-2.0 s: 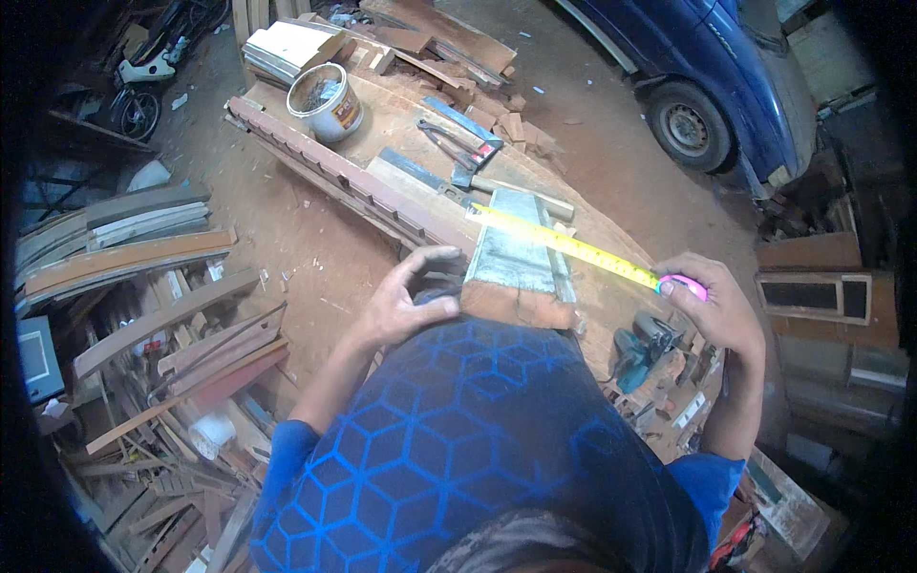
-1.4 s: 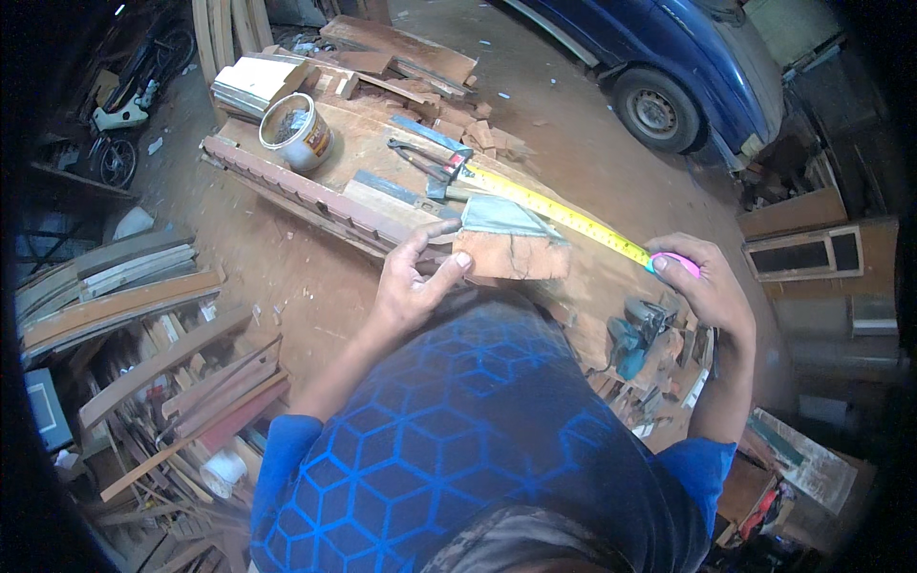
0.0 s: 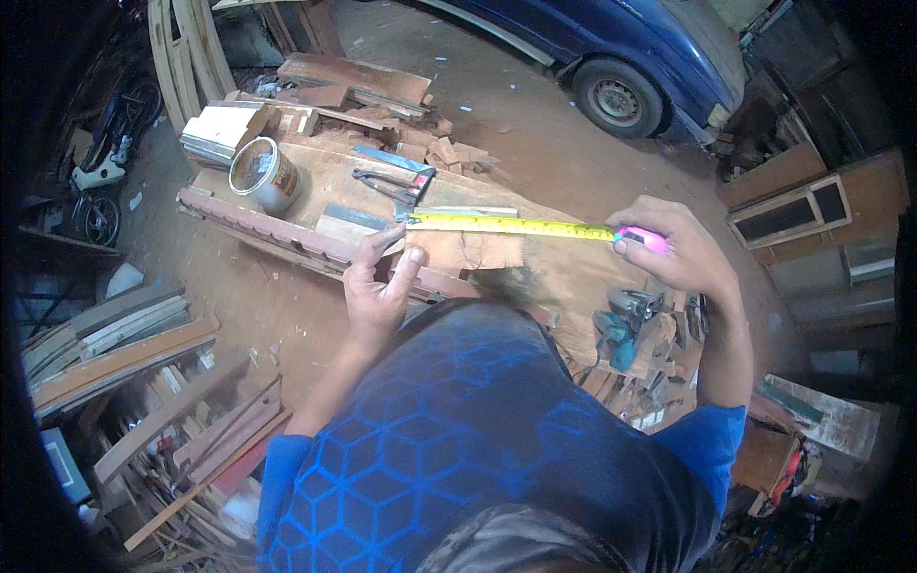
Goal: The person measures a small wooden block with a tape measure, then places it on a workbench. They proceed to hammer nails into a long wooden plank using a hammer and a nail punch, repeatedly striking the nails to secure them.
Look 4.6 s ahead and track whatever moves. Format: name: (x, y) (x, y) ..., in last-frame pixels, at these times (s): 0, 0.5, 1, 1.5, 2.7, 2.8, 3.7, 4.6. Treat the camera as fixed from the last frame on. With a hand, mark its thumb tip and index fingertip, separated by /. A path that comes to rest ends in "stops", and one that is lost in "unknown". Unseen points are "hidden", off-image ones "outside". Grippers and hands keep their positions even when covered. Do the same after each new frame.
short grey-green wooden block: (464, 246) (465, 248) (465, 246) (464, 242) (484, 253) (489, 253) (498, 250) (500, 251)
pink tape measure: (642, 239) (637, 238) (637, 236) (637, 231) (678, 223) (686, 224) (696, 236) (691, 238)
left hand: (418, 253)/(403, 227) (417, 253)/(402, 228) (415, 254)/(402, 229) (414, 256)/(386, 218) (444, 164)/(507, 190) (450, 164)/(511, 196) (475, 160)/(518, 202) (480, 164)/(513, 208)
right hand: (625, 249)/(619, 228) (621, 247)/(615, 226) (621, 246)/(615, 224) (623, 242)/(617, 220) (664, 232)/(656, 210) (672, 234)/(664, 210) (681, 245)/(676, 222) (679, 245)/(672, 223)

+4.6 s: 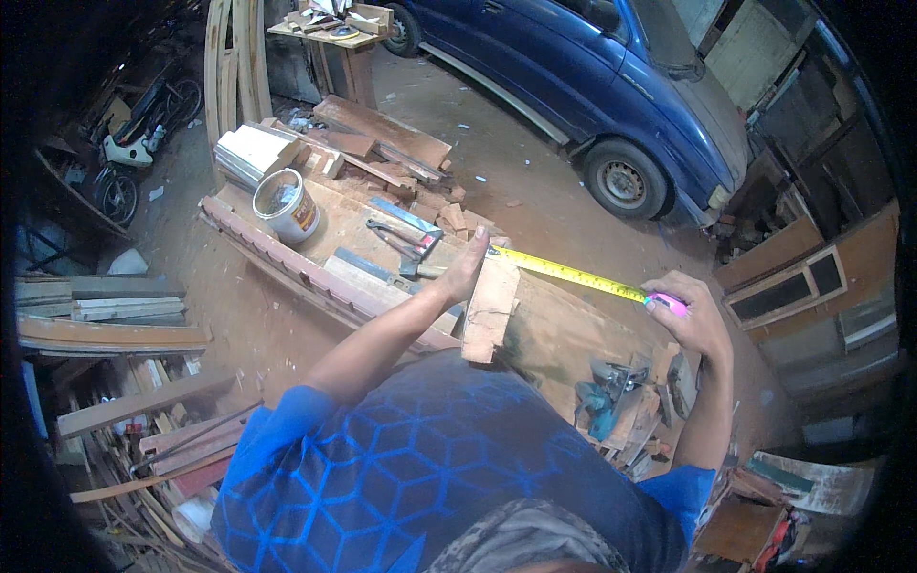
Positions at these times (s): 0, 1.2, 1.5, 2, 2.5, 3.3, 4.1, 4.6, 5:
pink tape measure: (666, 304) (665, 307) (666, 306) (665, 307) (664, 308) (668, 305) (657, 327) stops
left hand: (481, 227)/(506, 271) (478, 224)/(515, 266) (479, 226)/(505, 267) (480, 226)/(510, 269) (479, 226)/(510, 267) (473, 221)/(512, 265) (482, 209)/(514, 258) (477, 210)/(512, 257) (474, 206)/(510, 254)
right hand: (653, 310)/(650, 290) (651, 314)/(649, 294) (650, 312)/(648, 293) (650, 314)/(648, 294) (649, 315)/(647, 295) (653, 306)/(650, 292) (644, 335)/(640, 316) stops

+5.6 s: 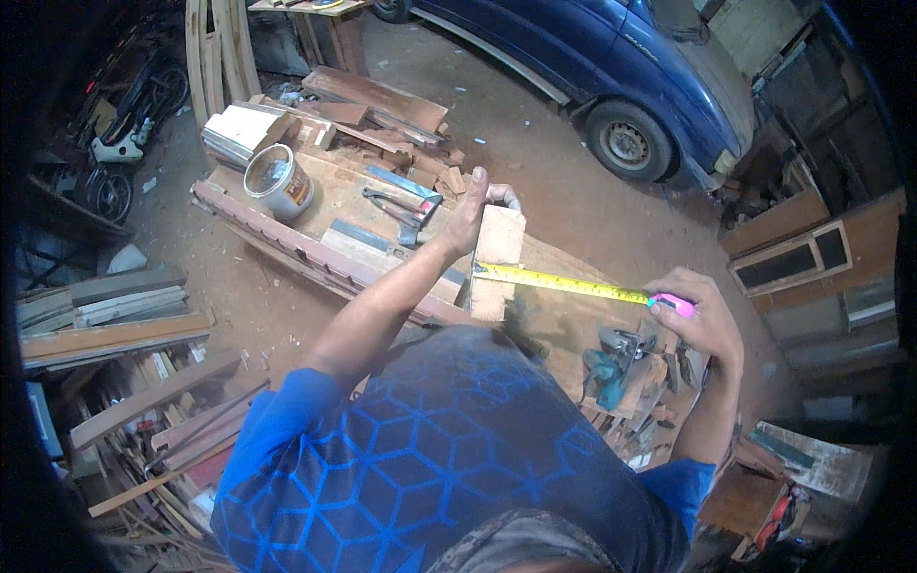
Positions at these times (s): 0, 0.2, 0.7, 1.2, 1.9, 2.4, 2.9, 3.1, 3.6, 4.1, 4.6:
short grey-green wooden block: (497, 261) (497, 263) (496, 265) (497, 264) (409, 261) (390, 299) (465, 269) (433, 284) (254, 449) (289, 476) (267, 463)
pink tape measure: (672, 304) (673, 306) (675, 310) (674, 312) (564, 299) (548, 314) stops
left hand: (475, 171)/(515, 220) (478, 169)/(518, 220) (485, 169)/(521, 220) (487, 170)/(521, 220) (338, 191)/(404, 210) (301, 267)/(339, 282) (364, 279)/(404, 263) (355, 366)/(339, 339) (212, 548)/(188, 530) (249, 495)/(243, 498) (234, 483)/(236, 490)
right hand: (659, 315)/(654, 292) (660, 317)/(657, 294) (662, 321)/(658, 297) (661, 326)/(658, 299) (549, 296)/(563, 283) (508, 282)/(518, 279) (480, 262)/(461, 268) (445, 269)/(420, 277) (307, 404)/(312, 388) (449, 396)/(453, 398) (428, 400)/(434, 396)

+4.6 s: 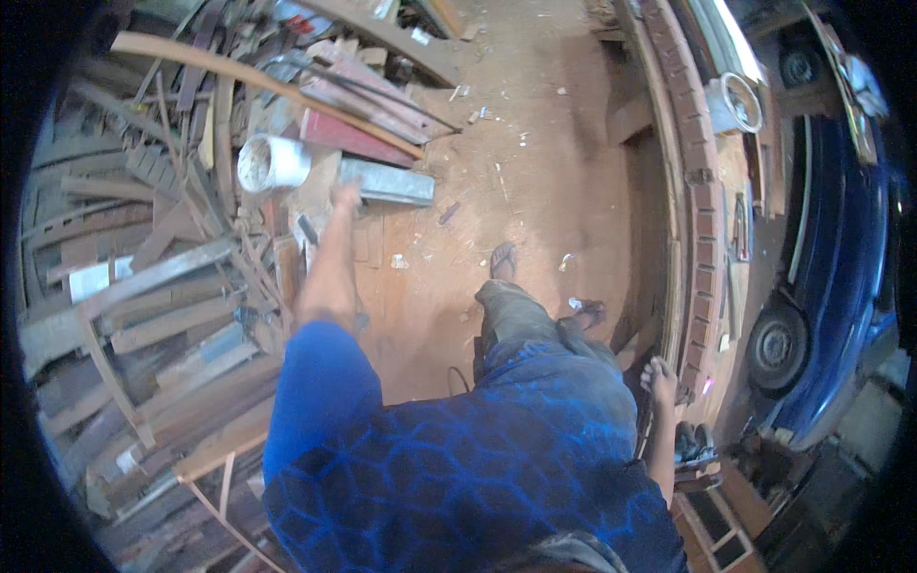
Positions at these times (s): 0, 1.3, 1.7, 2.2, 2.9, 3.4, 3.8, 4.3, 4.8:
long reddish notched plank: (704, 201) (708, 202) (714, 189) (684, 162) (669, 182) (673, 201) (677, 204) (678, 207) (684, 188)
wooden-handled hatchet hammer: (736, 294) (736, 294) (736, 294) (736, 294) (723, 290) (727, 327) (736, 321) (772, 291) (739, 254)
left hand: (359, 174)/(344, 179) (693, 203)/(694, 216) (710, 186)/(719, 198) (707, 173)/(684, 141) (706, 200)/(673, 180) (704, 228)/(687, 203) (706, 230)/(689, 202) (701, 215)/(684, 203) (695, 218)/(683, 206)
right hand: (653, 360)/(649, 358) (730, 379)/(738, 368) (723, 384)/(733, 368) (706, 262)/(687, 264) (731, 312)/(740, 304) (733, 344)/(730, 343) (743, 340)/(743, 332) (777, 314)/(774, 306) (745, 272)/(742, 271)

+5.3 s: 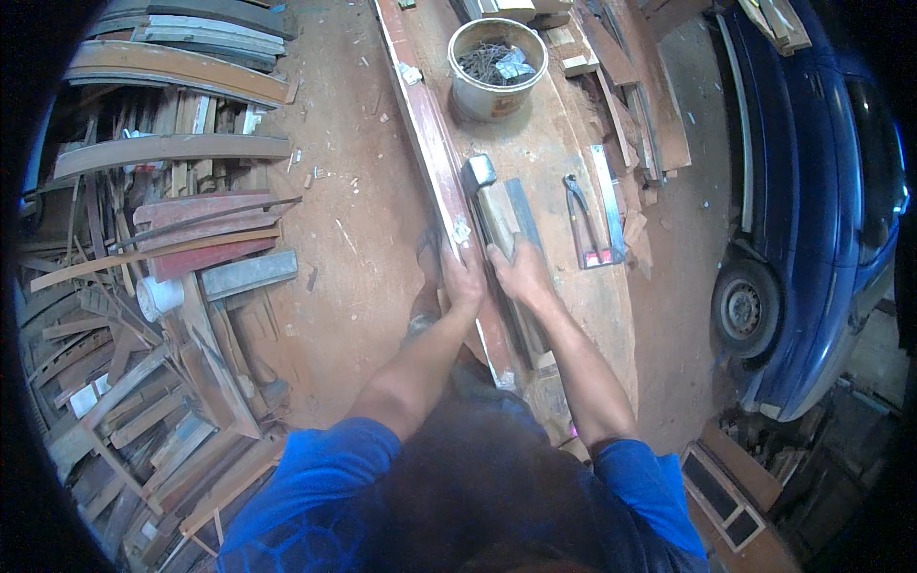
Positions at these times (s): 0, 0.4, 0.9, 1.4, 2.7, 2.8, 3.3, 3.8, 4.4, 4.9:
long reddish notched plank: (441, 179) (440, 173) (437, 164) (434, 165) (438, 159) (438, 163) (442, 173) stops
wooden-handled hatchet hammer: (494, 218) (488, 205) (526, 207) (543, 208) (543, 208) (543, 208) (539, 199) (534, 196) (487, 170) (516, 192)
thin wooden strip: hidden hidden hidden (460, 164) (477, 161) (481, 179) (431, 182) (430, 176) (425, 183) (405, 186)
left hand: (466, 241)/(456, 231) (468, 244)/(453, 236) (470, 247)/(452, 233) (460, 250)/(445, 243) (471, 244)/(452, 231) (464, 247)/(444, 235) (425, 214)/(428, 211) (415, 211)/(413, 201) (411, 210)/(411, 200) (394, 226)/(399, 222)
right hand: (494, 248)/(514, 241) (483, 232)/(506, 230) (524, 234)/(541, 226) (456, 189)/(458, 189) (499, 225)/(480, 232) (493, 241)/(479, 250) (539, 221)/(556, 205) (527, 225)/(552, 216) (487, 191)/(501, 170) (510, 222)/(524, 201)

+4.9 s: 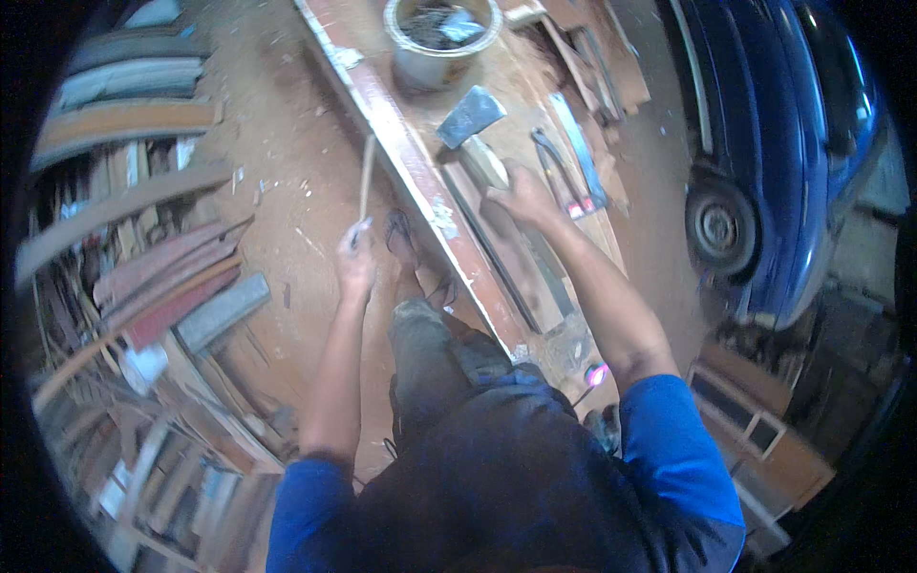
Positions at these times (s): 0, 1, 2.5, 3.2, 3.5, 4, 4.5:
long reddish notched plank: (410, 160) (415, 168) (396, 158) (399, 182) (394, 184) (422, 203) (432, 217)
wooden-handled hatchet hammer: (487, 160) (514, 185) stops
thin wooden strip: (367, 179) (490, 175) (576, 59) hidden hidden hidden hidden
metal pincers: (557, 169) (557, 169) (557, 169) (549, 160) (571, 241) (565, 353) (561, 348)
left hand: (365, 225)/(369, 219) (442, 221)/(453, 217) (430, 190)/(397, 186) (429, 195)/(399, 187) (421, 192)/(390, 182) (456, 226)/(431, 204) (504, 355)/(505, 345)
right hand: (488, 192)/(497, 167) (509, 264)/(496, 257) (580, 113)/(589, 110) (548, 177)/(558, 172) (565, 241)/(558, 250) (567, 374)/(563, 371) (565, 368)/(561, 355)

